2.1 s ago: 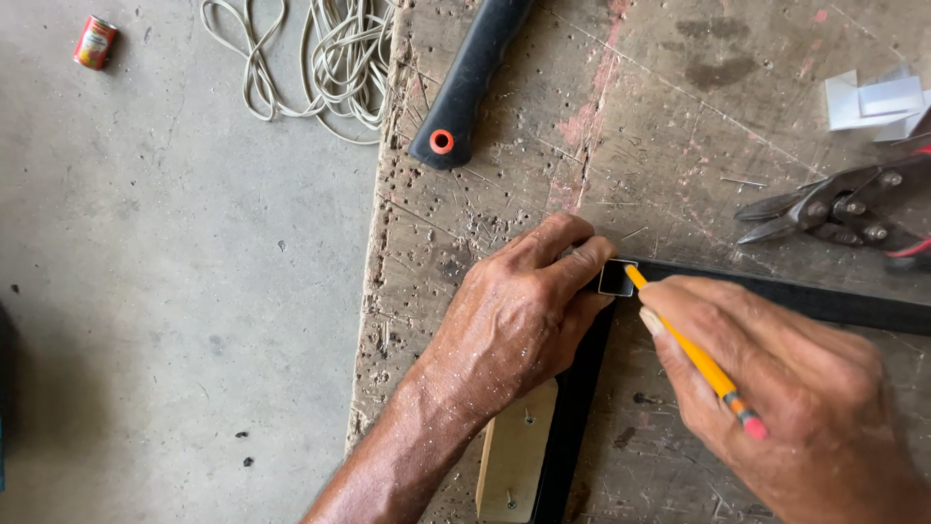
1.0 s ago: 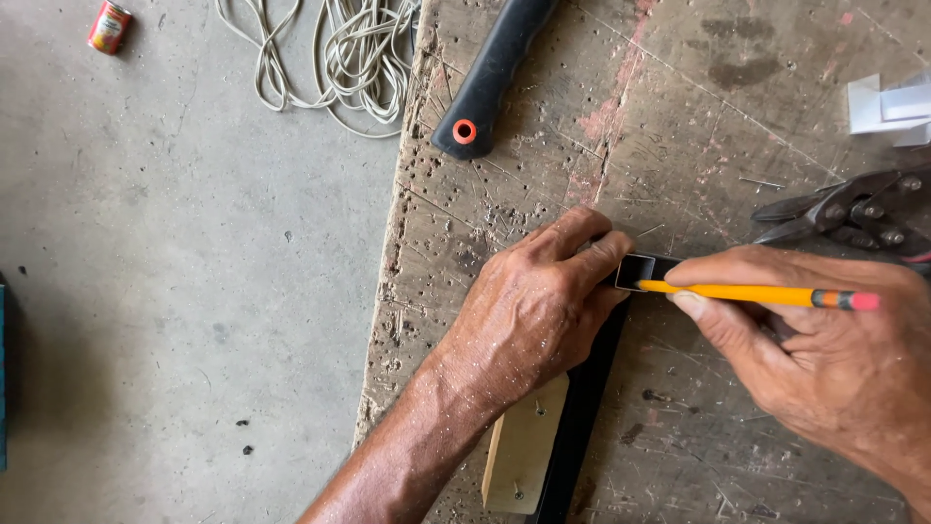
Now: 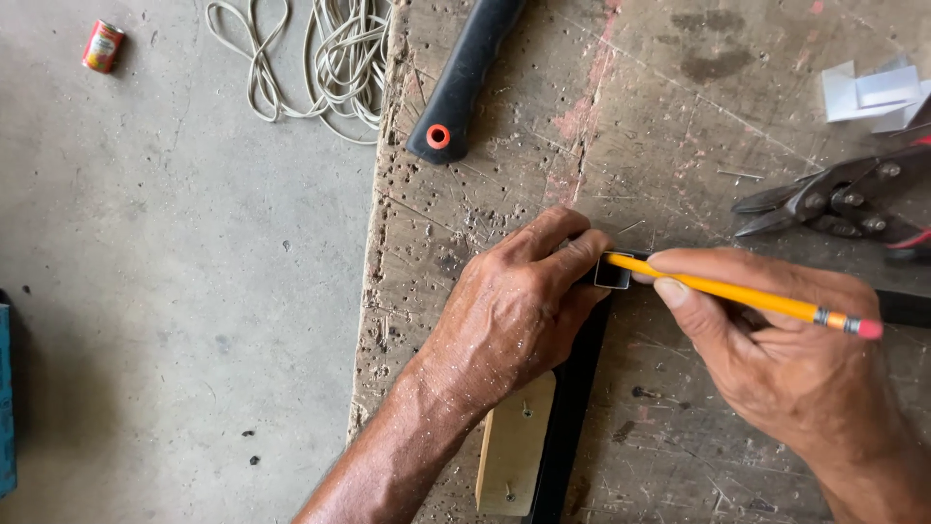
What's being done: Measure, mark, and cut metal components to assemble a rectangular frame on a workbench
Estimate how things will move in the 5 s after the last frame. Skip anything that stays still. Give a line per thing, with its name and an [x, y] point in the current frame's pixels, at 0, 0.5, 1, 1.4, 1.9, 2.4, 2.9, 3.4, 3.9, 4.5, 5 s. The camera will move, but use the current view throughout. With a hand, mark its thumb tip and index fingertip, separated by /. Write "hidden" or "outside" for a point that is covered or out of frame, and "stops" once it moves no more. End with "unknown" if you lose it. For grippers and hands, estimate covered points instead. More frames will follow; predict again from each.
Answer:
yellow pencil: [742, 294] [750, 294] [697, 309] [694, 296] [711, 303] [703, 304] [688, 304] [818, 310] [745, 314] [752, 296] [809, 297]
left hand: [604, 278]/[609, 255] [608, 275]/[611, 250] [604, 271]/[611, 250] [586, 277]/[601, 227] [611, 352]/[574, 277] [596, 335]/[575, 289] [614, 278]/[614, 241] [606, 286]/[615, 243] [602, 282]/[615, 243] [594, 281]/[616, 244] [604, 287]/[626, 243]
right hand: [665, 287]/[656, 267] [676, 294]/[663, 271] [624, 302]/[637, 241] [615, 292]/[631, 245] [628, 286]/[643, 246] [622, 289]/[636, 251] [622, 290]/[630, 251] [755, 299]/[725, 281] [673, 293]/[665, 278] [673, 280]/[661, 269] [782, 294]/[730, 282]

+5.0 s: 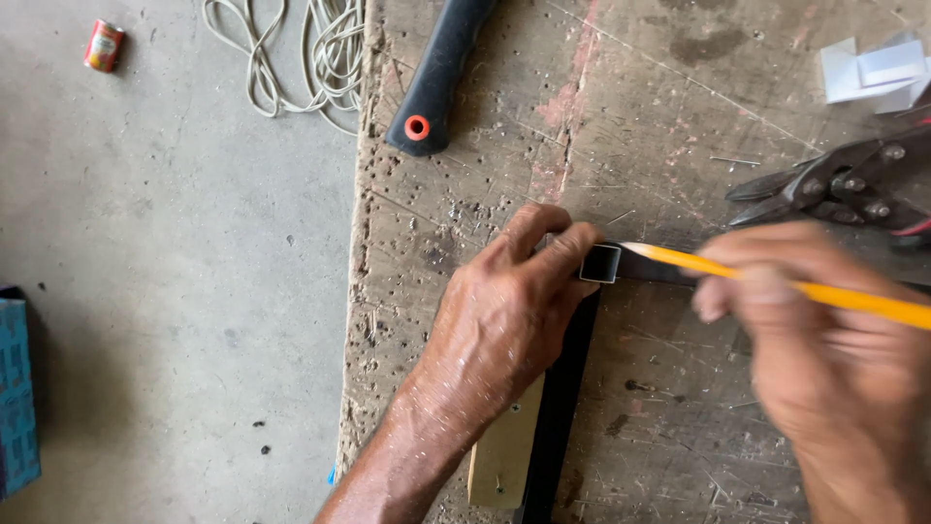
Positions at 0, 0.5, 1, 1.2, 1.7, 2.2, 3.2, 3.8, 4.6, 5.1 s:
yellow pencil: [793, 287] [718, 470] [807, 423] [764, 347] [733, 271] [738, 267] hidden [703, 336] [690, 289] [682, 286]
short square metal tube piece: [599, 263] [666, 452] [640, 394] [623, 379] [615, 365] [621, 377] [618, 389] [591, 290] [584, 264] [582, 263]
left hand: [585, 278]/[604, 233] [661, 455]/[643, 410] [621, 404]/[620, 378] [614, 373]/[606, 363] [590, 354]/[602, 355] [588, 357]/[600, 356] [582, 369]/[597, 361] [555, 297]/[571, 257] [560, 265]/[566, 238] [561, 260]/[563, 244]
right hand: [763, 284]/[713, 272] [677, 485]/[671, 416] [814, 422]/[738, 371] [814, 347]/[738, 316] [686, 273]/[676, 255] [675, 262]/[663, 240] [628, 362]/[605, 356] [620, 298]/[614, 258] [600, 274]/[607, 233] [591, 275]/[602, 234]

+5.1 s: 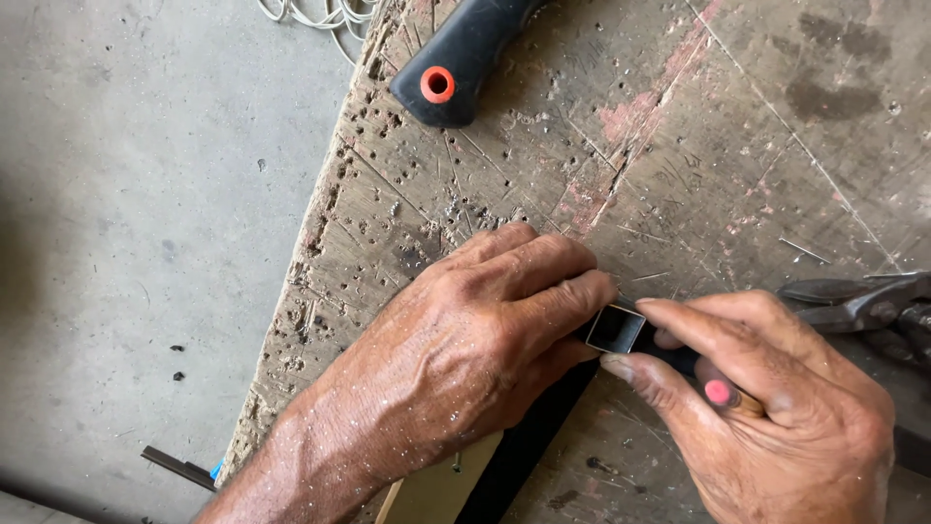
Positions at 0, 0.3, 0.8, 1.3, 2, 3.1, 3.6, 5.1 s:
yellow pencil: [732, 397] [730, 395] outside [895, 426] [773, 423] [784, 444] [785, 451] [903, 479]
short square metal tube piece: [615, 330] [617, 330] [624, 335] [625, 334] [613, 333] [622, 331] [622, 332] [391, 485]
left hand: [599, 328]/[606, 305] [598, 334]/[617, 303] [616, 343]/[624, 301] [614, 344]/[619, 309] [602, 332]/[604, 314] [611, 334]/[611, 311] [616, 338]/[612, 308] [428, 509]/[403, 433]
right hand: [613, 340]/[646, 296] [614, 343]/[645, 300] outside/[886, 363] [784, 397]/[768, 373] [654, 355]/[658, 340] [649, 364]/[650, 350] [646, 369]/[644, 358] [820, 408]/[816, 374]

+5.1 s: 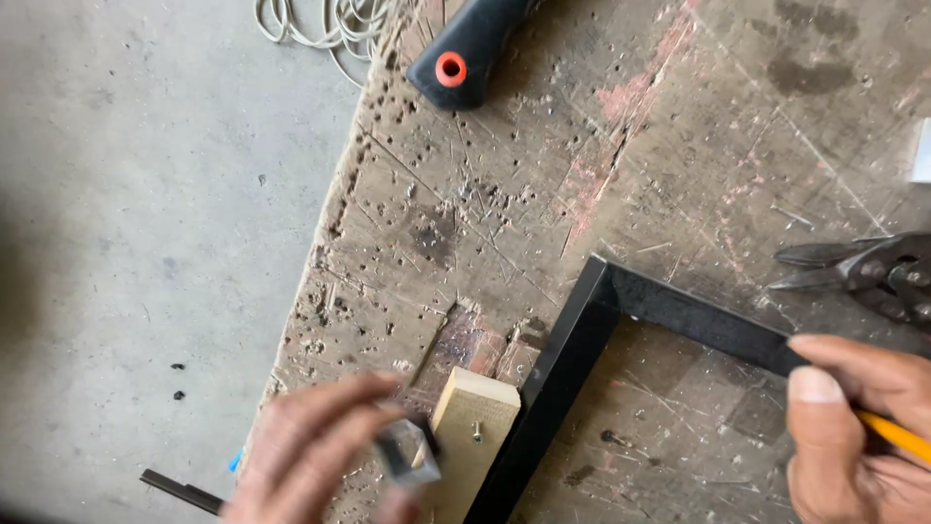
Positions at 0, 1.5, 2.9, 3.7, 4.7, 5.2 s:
yellow pencil: [895, 434] [772, 344] [880, 306] [784, 366] [776, 361] [789, 348]
short square metal tube piece: [407, 451] [613, 431] [622, 444] [614, 440] stops
left hand: [444, 473]/[417, 403] [588, 414]/[584, 359] [605, 417]/[605, 422] [585, 414]/[602, 400] [583, 409]/[604, 362] [589, 408]/[605, 385]
right hand: [812, 373]/[807, 342] [682, 305]/[665, 296] [785, 297]/[740, 279] [662, 318]/[660, 308] [656, 321]/[652, 309] [683, 323]/[678, 301]

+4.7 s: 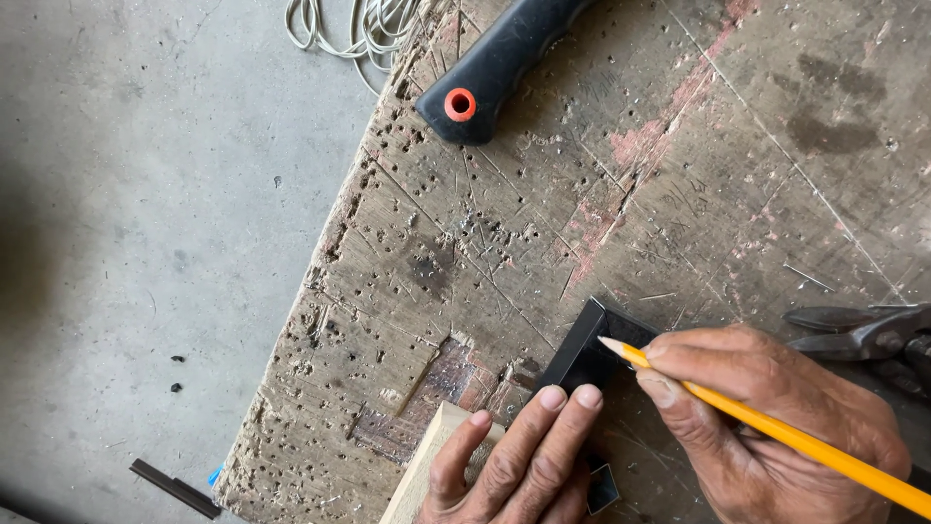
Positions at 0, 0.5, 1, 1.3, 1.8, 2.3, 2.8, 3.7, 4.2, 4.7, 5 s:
yellow pencil: [778, 429] [794, 417] [832, 398] [829, 395] [806, 425] [775, 415] [773, 410] [778, 408] [775, 412] [801, 420] [799, 419]
short square metal tube piece: [601, 489] [602, 493] [620, 382] [623, 345] [625, 338] [624, 338] [620, 337] [614, 341] [614, 334] [627, 335] [629, 343]
left hand: [572, 457]/[597, 408] [578, 457]/[597, 432] [602, 394]/[611, 341] [610, 348]/[624, 303] [617, 344]/[631, 304] [616, 338]/[629, 310] [609, 341]/[621, 301] [602, 370]/[601, 293] [596, 340]/[613, 299] [608, 350]/[622, 298] [613, 356]/[623, 304]
right hand: [654, 372]/[650, 359] [683, 376]/[678, 353] [741, 372]/[745, 345] [738, 372]/[740, 347] [691, 379]/[690, 352] [690, 377]/[689, 347] [703, 378]/[710, 357] [722, 382]/[730, 364] [699, 381]/[704, 359] [720, 383]/[688, 354] [687, 369]/[670, 359]

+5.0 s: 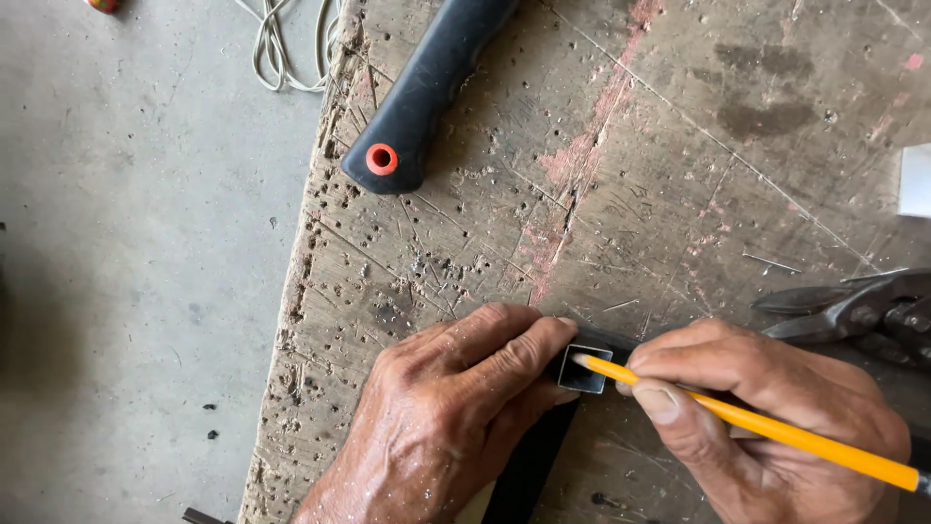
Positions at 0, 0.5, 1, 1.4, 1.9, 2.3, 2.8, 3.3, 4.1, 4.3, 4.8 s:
yellow pencil: [764, 425] [764, 420] [767, 422] [767, 425] [768, 423] [763, 425] [760, 427] [806, 400] [743, 414] stops
short square metal tube piece: [585, 368] [588, 368] [589, 368] [588, 369] [589, 369] [590, 367] [590, 367] [562, 482] [578, 506] stops
left hand: [570, 385]/[575, 329] [573, 382]/[578, 326] [570, 383]/[579, 328] [571, 381]/[577, 328] [571, 384]/[578, 329] [573, 382]/[579, 328] [572, 381]/[579, 326] [548, 469]/[550, 416] [558, 462]/[554, 424] stops
right hand: [649, 385]/[635, 374] [645, 374]/[634, 376] [644, 375]/[628, 377] [644, 381]/[626, 384] [641, 378]/[626, 380] [641, 385]/[625, 385] [644, 381]/[625, 384] [760, 385]/[737, 357] [659, 389]/[645, 351] stops

